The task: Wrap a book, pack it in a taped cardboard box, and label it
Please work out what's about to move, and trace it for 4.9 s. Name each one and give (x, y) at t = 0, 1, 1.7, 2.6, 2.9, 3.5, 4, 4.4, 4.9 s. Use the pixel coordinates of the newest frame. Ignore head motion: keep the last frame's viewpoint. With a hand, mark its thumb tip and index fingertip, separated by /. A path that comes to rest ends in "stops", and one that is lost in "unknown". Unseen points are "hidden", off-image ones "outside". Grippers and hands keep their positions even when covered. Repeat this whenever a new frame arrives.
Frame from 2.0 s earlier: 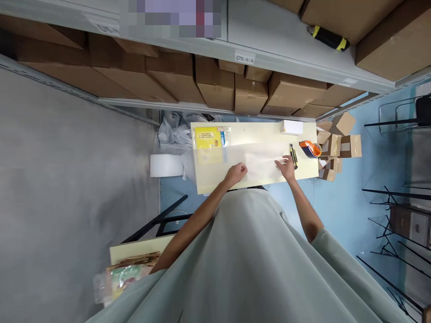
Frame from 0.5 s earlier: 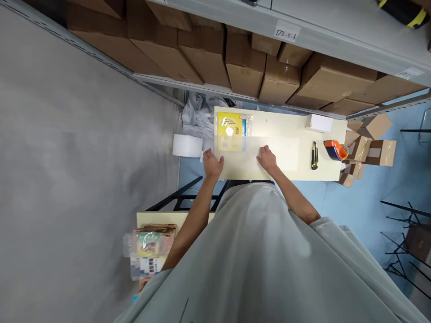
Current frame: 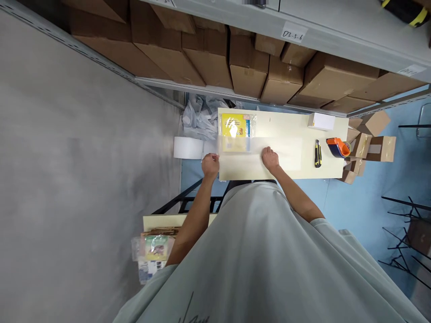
yellow book in plastic sleeve: (235, 132) (235, 132) (235, 132) (239, 121) (256, 111) (326, 120) (291, 149) (285, 148) (282, 147)
translucent white wrapping sheet: (249, 154) (266, 153) (271, 156) (261, 150) stops
left hand: (217, 156)/(218, 157) (235, 156)/(235, 157) (244, 156)/(244, 156) (228, 120)/(228, 115) (244, 113)/(241, 105) (272, 162)/(266, 151) (271, 166)/(267, 151) (270, 165)/(267, 153) (269, 164)/(268, 152)
right hand: (267, 155)/(265, 152) (297, 156)/(295, 154) (303, 150)/(303, 149) (249, 128)/(249, 128) (258, 115)/(261, 112) (333, 130)/(326, 124) (296, 145)/(296, 149) (291, 147)/(293, 149) (292, 150)/(294, 154)

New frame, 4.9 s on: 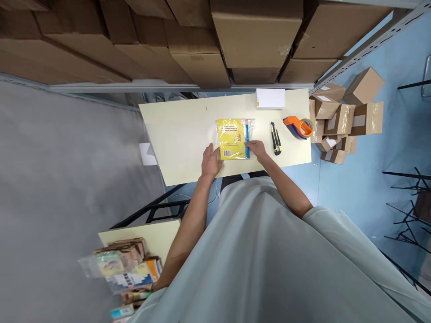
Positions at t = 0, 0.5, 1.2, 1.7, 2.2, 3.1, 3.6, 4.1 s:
yellow book in plastic sleeve: (234, 139) (233, 140) (258, 137) (238, 148) (238, 149) (228, 149) (227, 149) (233, 149)
translucent white wrapping sheet: (199, 146) (208, 143) (235, 143) (227, 151) (225, 152) (218, 152) stops
left hand: (223, 161)/(220, 147) (221, 162)/(220, 148) (254, 150)/(255, 145) (226, 151)/(225, 152) (224, 152)/(226, 150) (215, 147)/(219, 152) (213, 152)/(214, 150) (221, 153)/(221, 149)
right hand: (242, 142)/(248, 145) (236, 143)/(245, 146) (259, 151)/(261, 149) (253, 148)/(256, 145) (243, 149)/(252, 147) (216, 155)/(222, 151) (238, 152)/(241, 150) (236, 152)/(243, 155)

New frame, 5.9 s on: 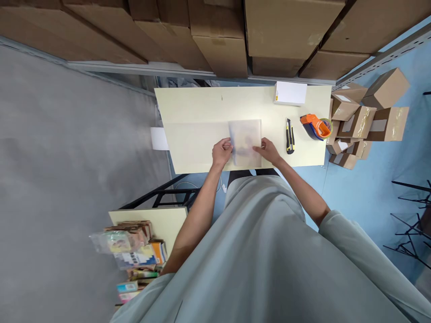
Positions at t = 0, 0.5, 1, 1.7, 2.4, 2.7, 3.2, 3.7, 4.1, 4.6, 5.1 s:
yellow book in plastic sleeve: (245, 143) (258, 141) stops
black and yellow utility knife: (290, 136) (290, 136) (261, 134) (238, 133) (237, 139) (236, 140) (234, 132) (234, 138) (235, 151) (238, 167) (245, 175)
left hand: (233, 146)/(233, 140) (240, 144)/(243, 139) (234, 131)/(231, 121) (233, 132)/(234, 122) (235, 132)/(234, 121) (234, 132)/(234, 122) stops
right hand: (253, 147)/(262, 147) (285, 140)/(293, 134) (260, 140)/(266, 134) (241, 141)/(246, 134) (243, 147)/(246, 138) (241, 147)/(245, 139) (240, 139)/(244, 128) (242, 147)/(244, 137) (243, 160)/(246, 150) (245, 175)/(247, 167) (250, 182)/(254, 174)

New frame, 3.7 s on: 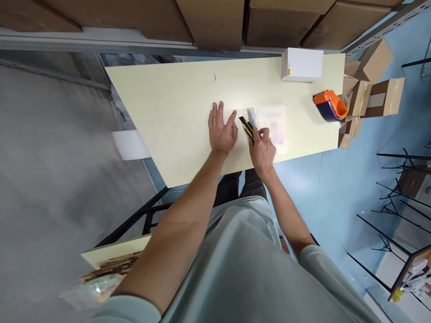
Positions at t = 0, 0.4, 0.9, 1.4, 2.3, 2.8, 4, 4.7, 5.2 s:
yellow book in plastic sleeve: (269, 129) (269, 129) (269, 129) (269, 129) (271, 131) (269, 134) (277, 137) (310, 145) (316, 162)
translucent white wrapping sheet: (268, 129) (268, 129) (268, 129) (268, 129) (283, 131) (286, 135) (306, 144) (415, 192) outside
black and yellow utility knife: (247, 129) (251, 146) (255, 165) (266, 173) (321, 131) stops
left hand: (239, 122)/(236, 110) (239, 122)/(236, 110) (236, 124)/(237, 112) (238, 124)/(236, 113) (249, 147)/(246, 139) (260, 154)/(255, 139) (271, 135)/(264, 136) (290, 154)/(272, 137) (298, 172)/(277, 152)
right hand: (252, 139)/(251, 126) (255, 155)/(255, 143) (258, 173)/(258, 163) (266, 179)/(267, 170) (288, 131)/(289, 128) (272, 135)/(271, 128) unknown

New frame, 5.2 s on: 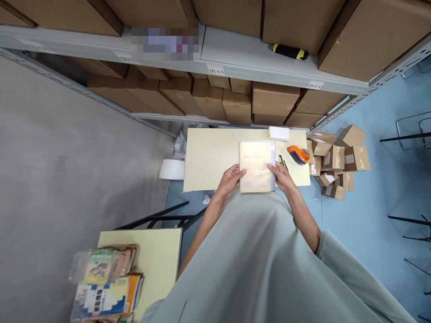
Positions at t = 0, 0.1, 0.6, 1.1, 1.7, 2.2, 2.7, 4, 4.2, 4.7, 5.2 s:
yellow book in plastic sleeve: (257, 167) (257, 167) (256, 165) (247, 152) (245, 164) (245, 159) (245, 151) (259, 166) (256, 157) (239, 158) (211, 156)
translucent white wrapping sheet: (257, 167) (257, 167) (256, 165) (247, 152) (245, 164) (245, 159) (245, 151) (259, 166) (256, 157) (239, 158) (211, 156)
left hand: (247, 169)/(246, 166) (247, 170)/(246, 167) (242, 167)/(239, 162) (246, 160)/(244, 161) (233, 156)/(236, 158) (239, 156)/(235, 156) (242, 157)/(238, 156) (247, 166)/(242, 168) (245, 165)/(242, 162) (228, 158)/(226, 157) (198, 166)/(196, 158)
right hand: (267, 164)/(264, 163) (267, 165)/(264, 163) (265, 163)/(261, 163) (243, 174)/(240, 162) (257, 162)/(255, 161) (256, 158)/(259, 150) (247, 167)/(244, 160) (267, 161)/(269, 159) (266, 162)/(267, 158) (251, 158)/(252, 158) (223, 156)/(225, 155)

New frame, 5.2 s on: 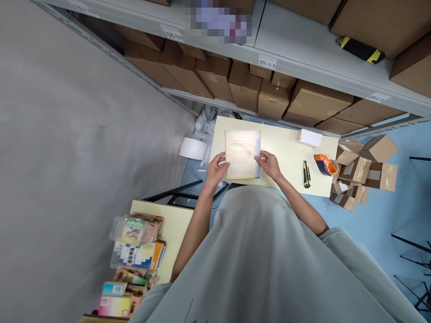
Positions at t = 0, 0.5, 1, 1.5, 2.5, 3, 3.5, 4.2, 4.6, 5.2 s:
yellow book in plastic sleeve: (242, 154) (223, 137) (222, 136) (227, 137) stops
translucent white wrapping sheet: (242, 154) (223, 137) (222, 136) (227, 137) stops
flattened cardboard box with white label: hidden hidden hidden hidden outside outside outside outside (146, 303) (250, 188)
left hand: (229, 163)/(227, 153) (212, 142)/(211, 135) unknown
right hand: (254, 157)/(254, 155) (233, 140)/(233, 140) (232, 142)/(232, 138) (221, 157)/(223, 155) outside outside unknown

